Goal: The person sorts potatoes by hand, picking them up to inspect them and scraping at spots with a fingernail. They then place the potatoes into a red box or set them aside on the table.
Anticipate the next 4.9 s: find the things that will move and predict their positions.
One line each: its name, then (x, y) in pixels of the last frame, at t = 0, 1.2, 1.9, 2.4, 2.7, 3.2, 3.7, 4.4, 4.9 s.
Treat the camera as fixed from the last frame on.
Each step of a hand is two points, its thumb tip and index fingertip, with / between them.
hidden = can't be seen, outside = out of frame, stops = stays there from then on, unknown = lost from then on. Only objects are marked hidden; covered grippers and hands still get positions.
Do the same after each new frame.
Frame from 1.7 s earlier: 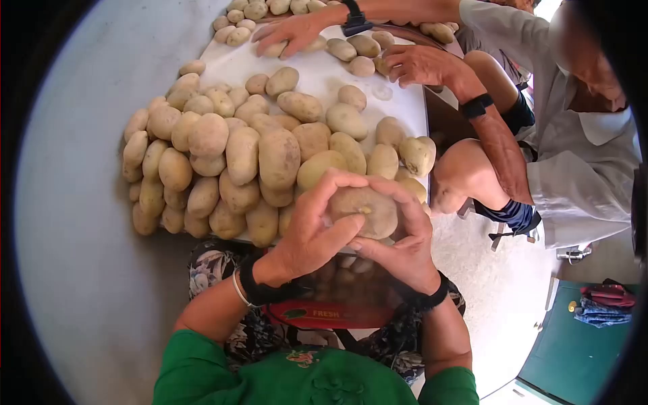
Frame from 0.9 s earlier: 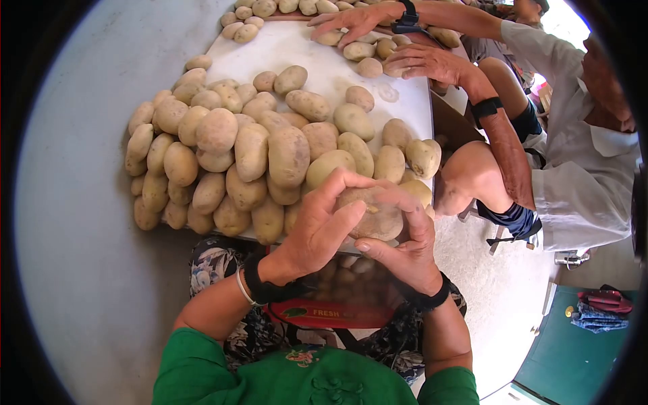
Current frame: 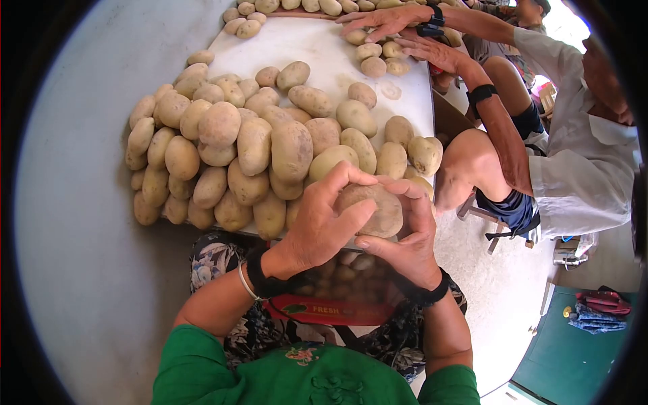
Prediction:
round brown potato: (372, 211) (406, 254) (380, 262) hidden hidden hidden hidden hidden hidden
pale potato with a crack: (333, 162) (333, 162) (333, 162) (333, 162) (336, 162) (377, 202) (373, 209) (361, 203) (349, 197)
left hand: (362, 198)/(370, 183) (297, 174)/(318, 180) (328, 215)/(337, 218) (338, 194)/(343, 163) (340, 189)/(346, 153) (382, 228)/(371, 178) (384, 236)/(365, 178) (381, 232)/(365, 170) (376, 218)/(356, 170)
right hand: (353, 247)/(385, 185) (435, 242)/(406, 211) (401, 224)/(372, 232) (456, 196)/(454, 199) (485, 185)/(455, 194) (386, 206)/(393, 169) (399, 184)/(373, 189) (378, 217)/(375, 177) (356, 220)/(378, 192)

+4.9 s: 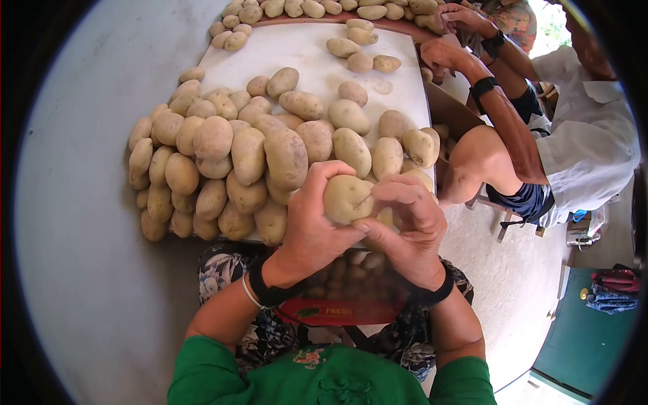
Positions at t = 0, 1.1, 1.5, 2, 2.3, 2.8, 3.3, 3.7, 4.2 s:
pale potato with a crack: (348, 199) (344, 205) (346, 208) (375, 300) hidden hidden hidden hidden hidden
yellowish potato with dark spots: (420, 147) (420, 147) (420, 147) (420, 147) (420, 145) (450, 133) (387, 206) (372, 209) (367, 210)
left hand: (376, 219)/(351, 172) (376, 219)/(355, 178) (378, 227)/(358, 183) (372, 313)/(387, 287) (377, 264)/(384, 251) (356, 217)/(359, 198) (370, 230)/(364, 174) (355, 208)/(362, 187) (367, 219)/(369, 183)
right hand: (356, 224)/(374, 193) (347, 236)/(369, 218) (355, 234)/(373, 215) (424, 165)/(424, 140) (418, 156)/(428, 129) (452, 139)/(453, 115) (361, 237)/(385, 173) (366, 247)/(375, 178) (368, 224)/(363, 182)

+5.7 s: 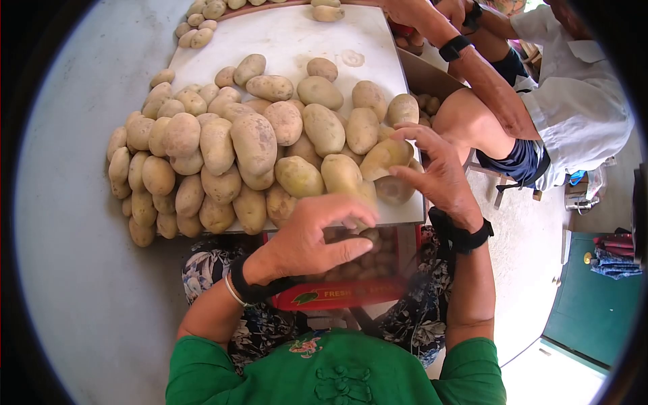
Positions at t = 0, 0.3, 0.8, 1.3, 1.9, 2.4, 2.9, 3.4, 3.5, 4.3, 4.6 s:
long tapered yellow potato: (386, 158) (383, 161) (462, 142) (441, 158) (403, 155) (372, 149) (376, 144) (371, 154) (371, 153) (367, 139) (352, 131)
left hand: (365, 248)/(369, 229) (338, 193)/(341, 183) (338, 199)/(341, 183) (359, 220)/(367, 200) (358, 209)/(360, 176) (355, 196)/(345, 153) (356, 192)/(348, 155) (365, 202)/(353, 163) (360, 198)/(348, 158) (340, 176)/(345, 143) (329, 167)/(315, 125)
right hand: (396, 171)/(394, 137) (390, 176)/(380, 141) (473, 124)/(455, 103) (469, 126)/(438, 115) (445, 123)/(407, 109) (421, 119)/(378, 97) (401, 131)/(380, 97) (403, 130)/(369, 100) (403, 137)/(371, 100) (387, 143)/(377, 91) (374, 145)/(366, 105)

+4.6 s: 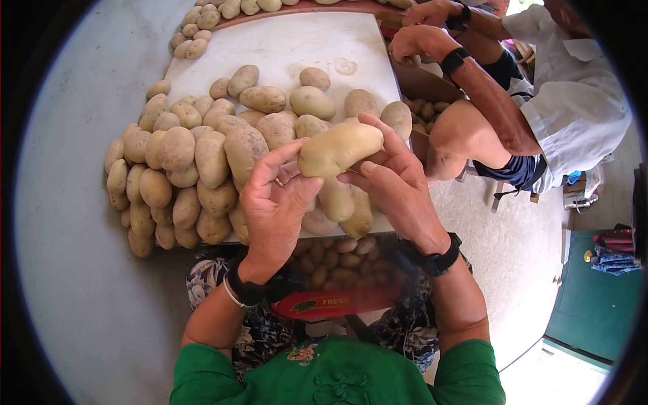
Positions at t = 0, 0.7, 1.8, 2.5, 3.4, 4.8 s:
long tapered yellow potato: (340, 149) (383, 168) hidden hidden hidden hidden
oblong yellow potato: (336, 197) (336, 197) (346, 198) (327, 174) (340, 199) hidden
left hand: (321, 182)/(306, 141) (335, 197)/(323, 186) (332, 203)/(354, 194) (331, 179)/(317, 150) (294, 168)/(336, 192) (358, 264)/(350, 256)
right hand: (365, 159)/(357, 118) (402, 140)/(380, 115) (465, 150)/(455, 162) (350, 204)/(348, 147) (368, 164)/(350, 206) (383, 141)/(387, 111)

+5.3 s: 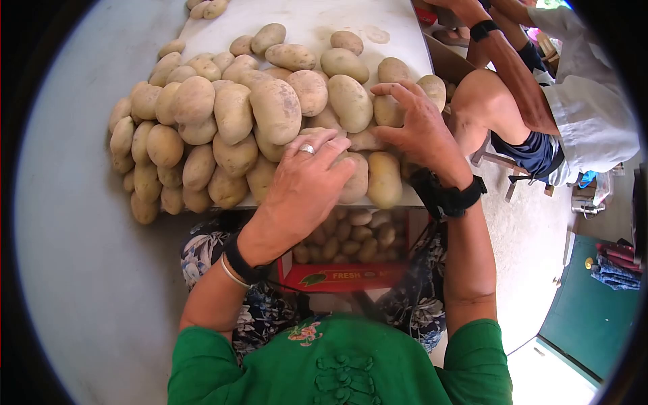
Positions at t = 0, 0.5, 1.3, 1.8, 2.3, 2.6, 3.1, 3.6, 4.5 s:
oval tan potato: (388, 109) (436, 92) (374, 134) (378, 154) (362, 205) hidden hidden hidden hidden
greenish-yellow blemished potato: (313, 140) (313, 140) (313, 140) (313, 140) (313, 140) (313, 140) (313, 140) (335, 150) (372, 144)
left hand: (336, 187)/(350, 164) (344, 177)/(353, 156) (369, 155)/(352, 88) (372, 170)/(385, 116) (287, 113)/(297, 92) (287, 117)/(291, 97) (317, 157)/(332, 131) (314, 159)/(342, 134) (326, 114)/(371, 132)
right hand: (382, 129)/(376, 90) (449, 75)/(417, 70) (386, 111)/(360, 95) (391, 131)/(367, 119) (366, 221)/(343, 189) (362, 224)/(340, 198) (486, 92)/(474, 91) (474, 92)/(457, 91) (402, 128)/(373, 140)

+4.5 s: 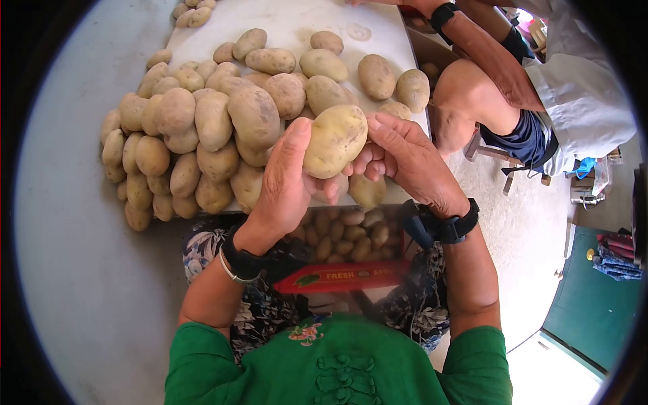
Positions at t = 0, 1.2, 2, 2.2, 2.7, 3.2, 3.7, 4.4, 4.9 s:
greenish-yellow blemished potato: (335, 141) (345, 133) (333, 127) (330, 127) (325, 113) (313, 98) (303, 96) (306, 93) (312, 100)
left hand: (294, 115)/(344, 129) (337, 160)/(344, 121) (326, 155)/(340, 120) (323, 161)/(335, 119) (320, 147)/(334, 113) (310, 137)/(313, 97) (327, 123)/(294, 84) (324, 118)/(306, 88) (338, 134)/(310, 90)
right hand: (373, 123)/(346, 137) (373, 128)/(353, 111) (364, 129)/(345, 109) (360, 131)/(340, 111) (356, 116)/(337, 103) (352, 113)/(332, 91) (351, 109)/(331, 88) (358, 109)/(339, 86) (362, 120)/(344, 94)

